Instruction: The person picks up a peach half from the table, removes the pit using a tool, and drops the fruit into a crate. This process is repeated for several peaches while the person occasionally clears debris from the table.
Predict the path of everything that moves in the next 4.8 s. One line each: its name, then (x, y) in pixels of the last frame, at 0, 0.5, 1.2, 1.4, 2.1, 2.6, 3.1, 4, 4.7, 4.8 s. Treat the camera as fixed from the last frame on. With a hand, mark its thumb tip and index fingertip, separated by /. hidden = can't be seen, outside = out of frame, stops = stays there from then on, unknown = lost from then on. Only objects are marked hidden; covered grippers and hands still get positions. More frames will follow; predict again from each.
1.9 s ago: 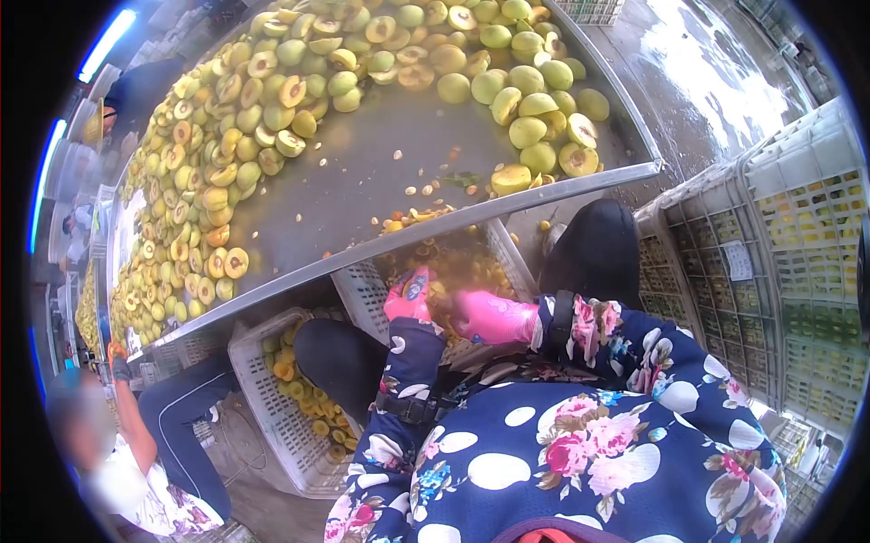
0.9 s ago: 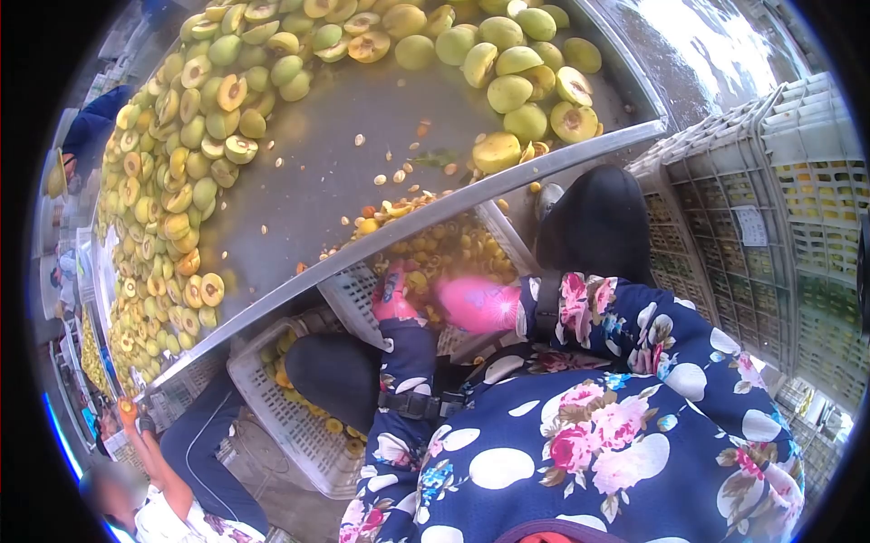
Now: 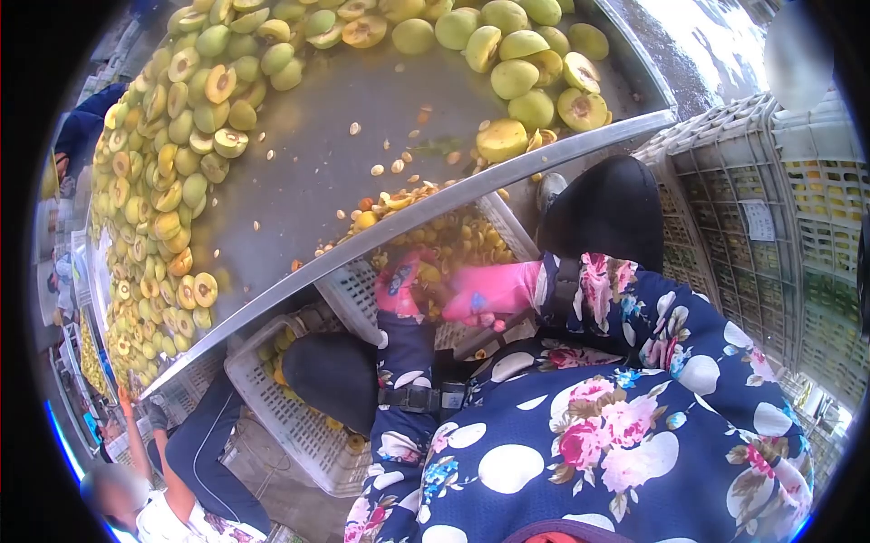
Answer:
pitting tool: (438, 289) (465, 295) (447, 299) (439, 308) (441, 289) (442, 292) (444, 301) (451, 329) (531, 281) (532, 274)
peach half: (428, 276) (315, 342) hidden hidden hidden hidden hidden hidden hidden hidden
peach half: (484, 48) (484, 48) (478, 43) (422, 72) (393, 290) (407, 294) (413, 296) (343, 318) hidden hidden
peach half: (514, 77) (514, 77) (514, 77) (516, 98) (443, 103) (443, 103) (443, 103) (443, 103) (452, 92) (469, 97)
left hand: (410, 257)/(416, 249) (303, 318)/(306, 301) (482, 49)/(461, 29) (407, 62)/(409, 61) (340, 273)/(372, 226) (357, 272)/(391, 238) (378, 269)/(407, 250) (348, 300)/(340, 288) (440, 98)/(404, 80) (463, 105)/(432, 84)
right hand: (448, 318)/(465, 323) (476, 317)/(486, 316) (466, 329)/(468, 321) (459, 332)/(465, 328) (456, 333)/(464, 311) (455, 331)/(460, 302) (457, 335)/(447, 307) (471, 362)/(489, 361) (538, 307)/(539, 310) (541, 299)/(538, 302)

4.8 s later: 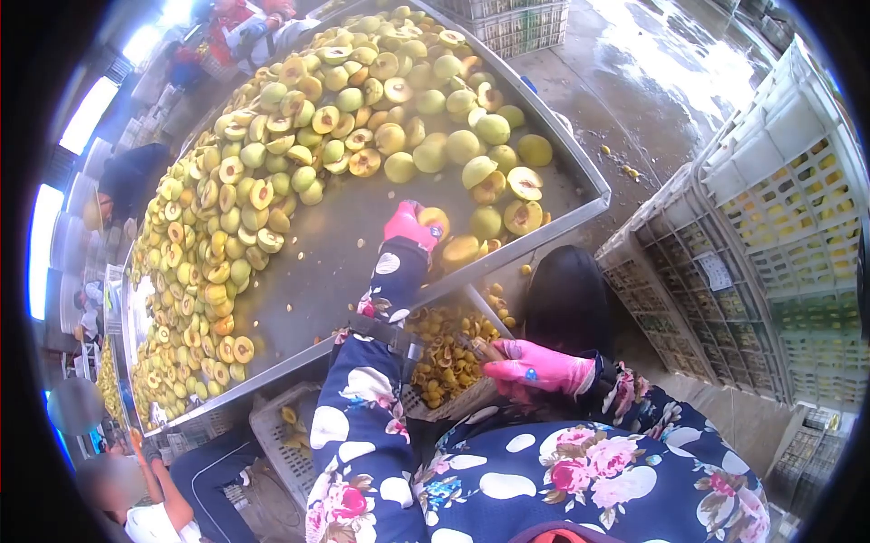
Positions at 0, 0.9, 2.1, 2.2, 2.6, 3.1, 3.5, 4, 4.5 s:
pitting tool: (483, 350) (437, 360) (388, 430) (389, 438) (442, 395) (479, 374) (480, 350) (453, 335) (431, 353)
peach half: (432, 223) (398, 373) (362, 416) (327, 427) hidden hidden hidden hidden hidden
peach half: (461, 250) (461, 250) (461, 250) (461, 250) (461, 250) (469, 248) (392, 256) (391, 319) (395, 350)
left hand: (438, 224)/(417, 207) (369, 331)/(404, 316) (327, 390)/(350, 374) (298, 411)/(311, 397) (296, 362)/(286, 342) (457, 260)/(484, 231) (366, 246)/(401, 226) (362, 317)/(393, 294) (361, 334)/(392, 316)
right hand: (487, 368)/(491, 372) (442, 388)/(450, 369) (412, 443)/(432, 450) (414, 450)/(427, 455) (459, 410)/(463, 396) (486, 394)/(495, 387) (483, 373)/(489, 373) (450, 361)/(452, 350) (432, 387)/(437, 368)

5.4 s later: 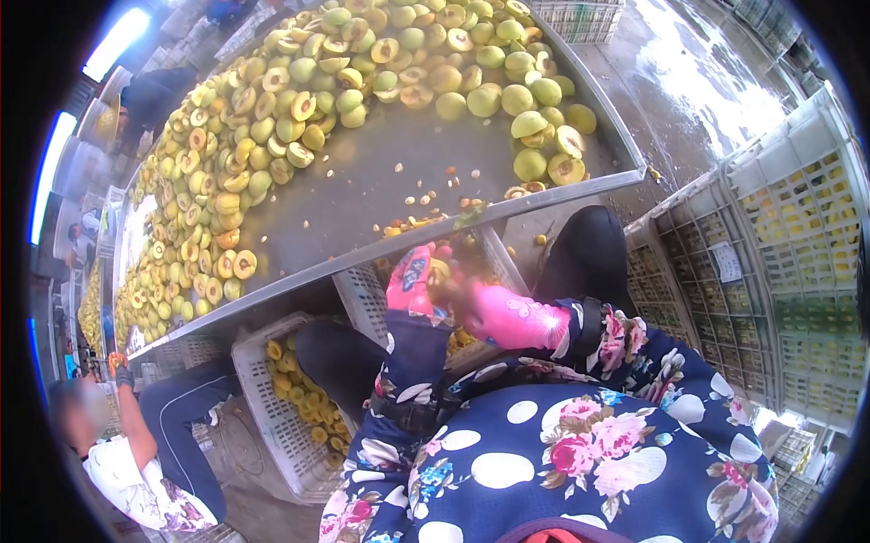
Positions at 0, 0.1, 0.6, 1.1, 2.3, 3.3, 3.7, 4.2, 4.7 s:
pitting tool: (458, 292) (455, 291) (452, 295) (443, 300) (466, 315) (478, 251) (469, 268) (467, 278) (463, 281)
peach half: (451, 106) (451, 106) (451, 106) (451, 106) (451, 106) (423, 220) (443, 252) (434, 262) (438, 267)
left hand: (423, 255)/(431, 247) (422, 253)/(429, 246) (425, 259)/(429, 255) (415, 254)/(418, 248) (362, 139)/(363, 124) (393, 198)/(424, 187) (415, 233)/(442, 216) (404, 240)/(427, 223) (405, 242)/(424, 226)
right hand: (465, 319)/(466, 302) (462, 320)/(464, 305) (461, 319)/(458, 310) (446, 322)/(457, 328) (479, 334)/(485, 324) (476, 274)/(470, 273) (468, 295)/(461, 291) (468, 307)/(468, 299) (461, 311)/(469, 305)

